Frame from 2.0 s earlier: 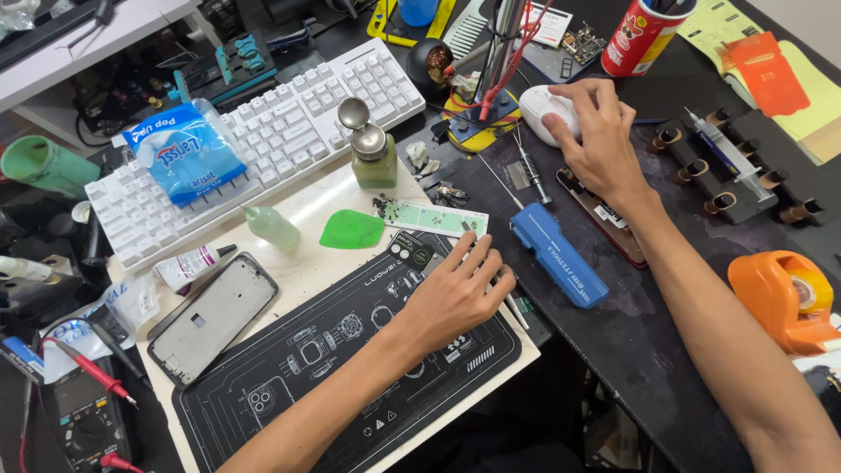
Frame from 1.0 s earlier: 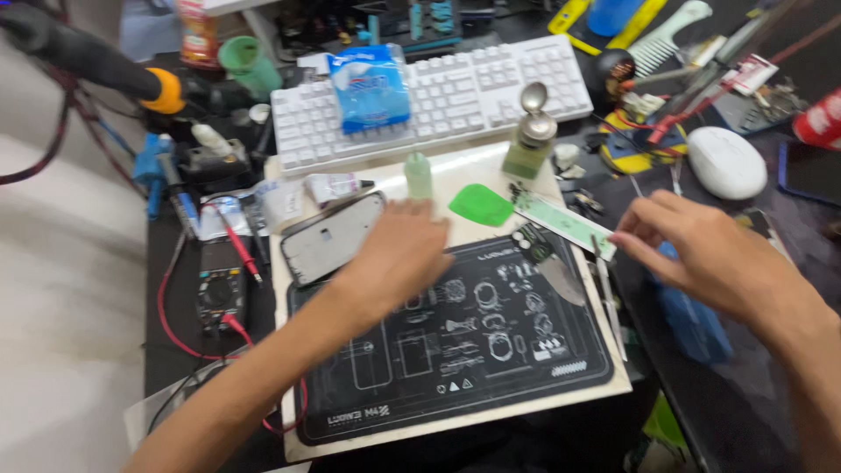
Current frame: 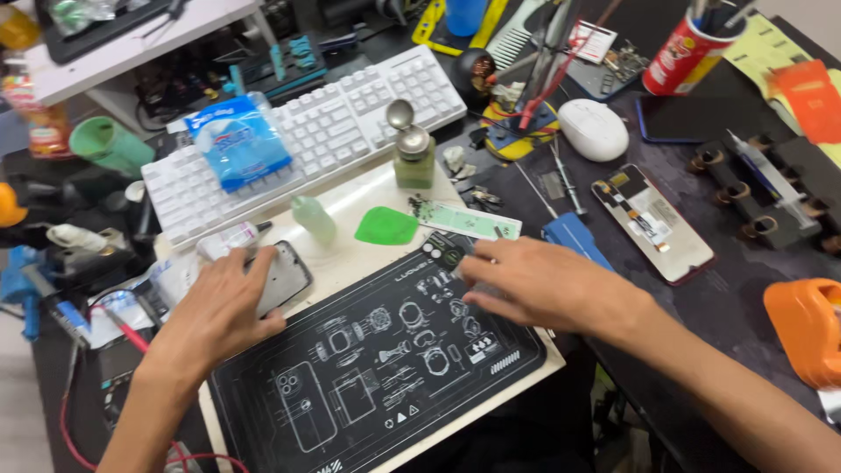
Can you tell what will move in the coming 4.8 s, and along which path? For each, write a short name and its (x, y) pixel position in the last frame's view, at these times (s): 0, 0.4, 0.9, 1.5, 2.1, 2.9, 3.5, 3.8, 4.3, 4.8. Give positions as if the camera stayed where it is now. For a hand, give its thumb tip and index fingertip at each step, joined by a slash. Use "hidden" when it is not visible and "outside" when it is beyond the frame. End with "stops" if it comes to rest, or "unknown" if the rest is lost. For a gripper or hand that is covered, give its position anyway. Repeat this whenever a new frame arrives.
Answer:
gray phone housing frame: (259, 289) (354, 275) (643, 216) (652, 217) (684, 217) (713, 222) (712, 224) (714, 225) (715, 222) (715, 218)
left hand: (279, 318)/(272, 247) (361, 318)/(394, 244) (622, 258)/(716, 222) (624, 237)/(690, 198) (660, 230)/(728, 193) (683, 240)/(737, 200) (680, 221)/(746, 190) (684, 224)/(752, 189) (595, 270)/(582, 248) (436, 266)/(431, 258)
right hand: (468, 303)/(472, 283) (614, 160)/(610, 135) (733, 105)/(738, 85) (719, 121)/(732, 95) (742, 176)/(791, 124) (720, 168)/(752, 94) (713, 168)/(739, 115) (721, 163)/(748, 116) (600, 238)/(625, 200) (568, 265)/(604, 224)

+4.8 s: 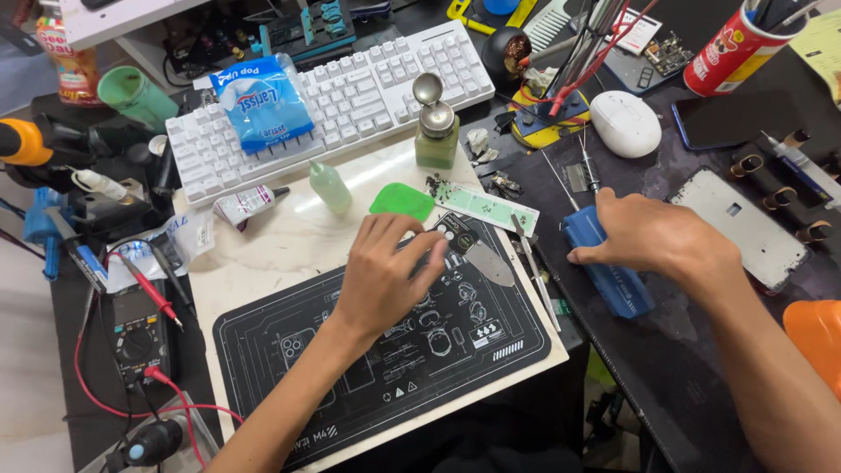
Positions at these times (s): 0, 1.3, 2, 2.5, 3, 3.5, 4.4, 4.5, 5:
black camera cover with gray flap: (470, 244) (470, 244) (470, 244) (461, 244) (451, 256) (563, 151) (547, 176) stops
thin metal hand tools: (536, 272) (536, 272) (536, 272) (536, 272) (536, 272) (536, 272) (544, 289) (543, 290) (510, 291)
left hand: (440, 247)/(436, 239) (376, 262)/(374, 243) (393, 237)/(389, 230) (393, 253)/(394, 240) (422, 280)/(425, 226) (423, 274)/(421, 212) (421, 279)/(424, 243) (423, 278)/(425, 244) (467, 288)/(462, 266)
right hand: (575, 260)/(617, 221) (488, 237)/(506, 210) (525, 179)/(521, 169) (466, 266)/(480, 242) (463, 266)/(470, 247) (573, 161)/(577, 138) (528, 259)/(546, 258) (525, 267)/(539, 260) (501, 307)/(503, 280)

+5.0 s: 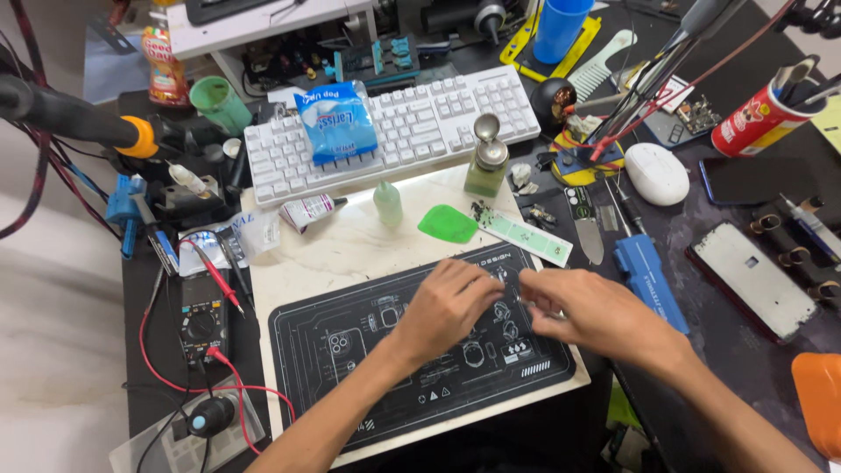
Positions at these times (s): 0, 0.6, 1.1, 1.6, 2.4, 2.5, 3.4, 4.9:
thin metal hand tools: (541, 306) (627, 264) hidden hidden (611, 251) stops
pale green screw strip: (523, 235) (523, 235) (523, 235) (514, 237) (479, 191) stops
glass pump bottle with metal lid: (486, 169) (486, 169) (486, 169) (476, 172) (477, 152) stops
left hand: (501, 300)/(499, 280) (513, 289)/(508, 285) (547, 274)/(541, 269) (478, 193)/(445, 121) (461, 234)/(451, 181) (454, 250)/(453, 207) (536, 285)/(553, 257) (452, 239)/(461, 227)
right hand: (532, 319)/(534, 296) (605, 235)/(616, 223) (566, 236)/(583, 221) (542, 267)/(543, 234) (512, 201)/(508, 173) (517, 198)/(512, 175) (753, 101)/(788, 67) (587, 343)/(583, 309)

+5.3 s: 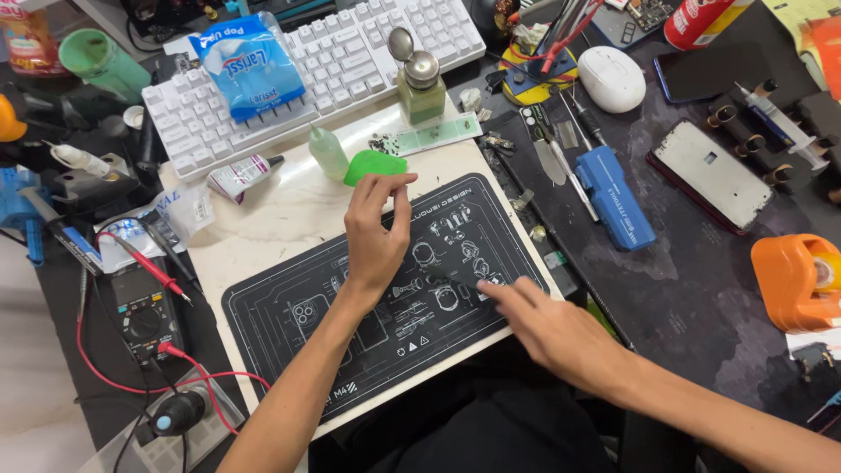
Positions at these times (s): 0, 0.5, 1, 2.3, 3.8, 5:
black cleaning brush: (470, 288) (466, 293) (480, 283) (577, 271) (609, 240) (597, 249)
left hand: (405, 192)/(412, 178) (407, 194)/(415, 179) (413, 197)/(423, 181) (436, 215)/(444, 197) (418, 204)/(428, 189) (423, 206)/(431, 192)
right hand: (509, 321)/(487, 282) (503, 323)/(484, 284) (511, 315)/(495, 276) (559, 281)/(553, 264) (613, 269)/(622, 244) (597, 266)/(610, 248)

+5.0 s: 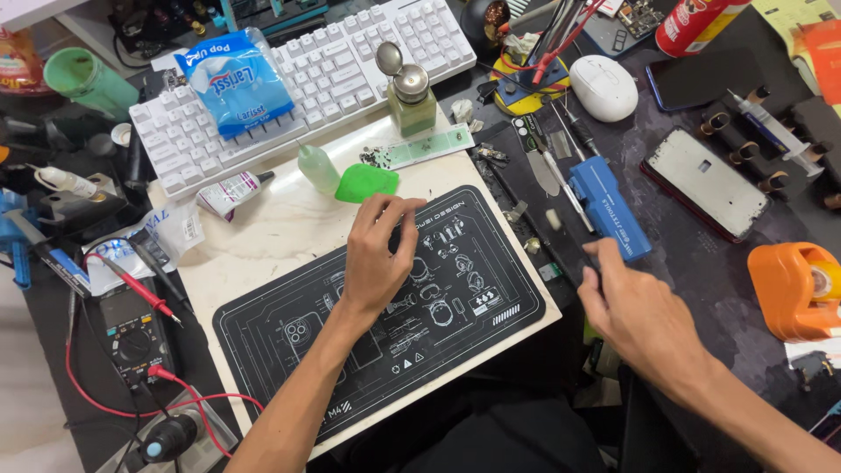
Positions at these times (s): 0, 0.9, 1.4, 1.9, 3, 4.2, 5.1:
black cleaning brush: (591, 256) (580, 247) (568, 245) (552, 227) (573, 227) (584, 215) (636, 337)
left hand: (414, 218)/(421, 203) (416, 221)/(424, 207) (417, 224)/(426, 207) (420, 226)/(428, 210) (499, 213)/(489, 208) (505, 198)/(493, 177) (557, 307)/(562, 284)
right hand: (591, 274)/(604, 255) (573, 263)/(581, 243) (561, 257)/(568, 235) (557, 241)/(557, 214) (572, 246)/(578, 218) (581, 236)/(586, 203) (616, 342)/(639, 326)

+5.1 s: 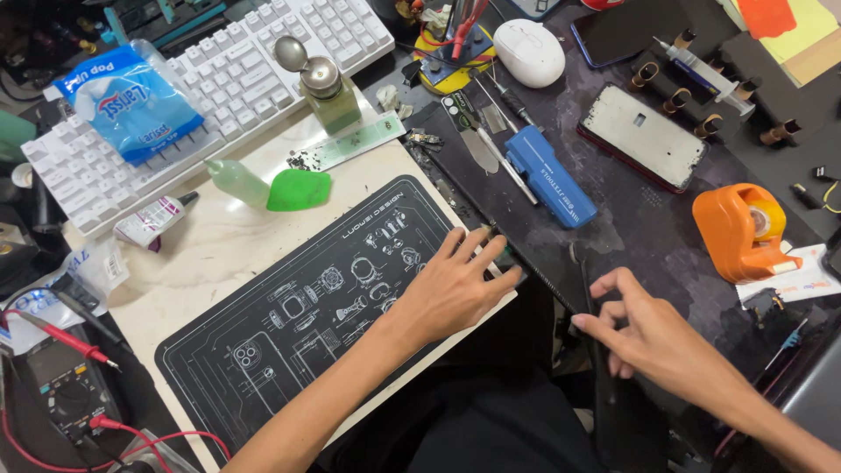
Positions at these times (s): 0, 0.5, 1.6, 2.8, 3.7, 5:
black cleaning brush: (591, 309) (522, 294) (563, 316) (507, 256) (508, 243) (367, 246)
left hand: (509, 291)/(511, 267) (472, 241)/(467, 230) (466, 244)/(461, 236) (452, 232)/(449, 222) (448, 209)/(444, 206) (96, 268)/(180, 247)
right hand: (572, 317)/(594, 296) (518, 304)/(529, 282) (558, 344)/(565, 312) (508, 286)/(509, 259) (521, 253)/(515, 230) (381, 268)/(364, 240)

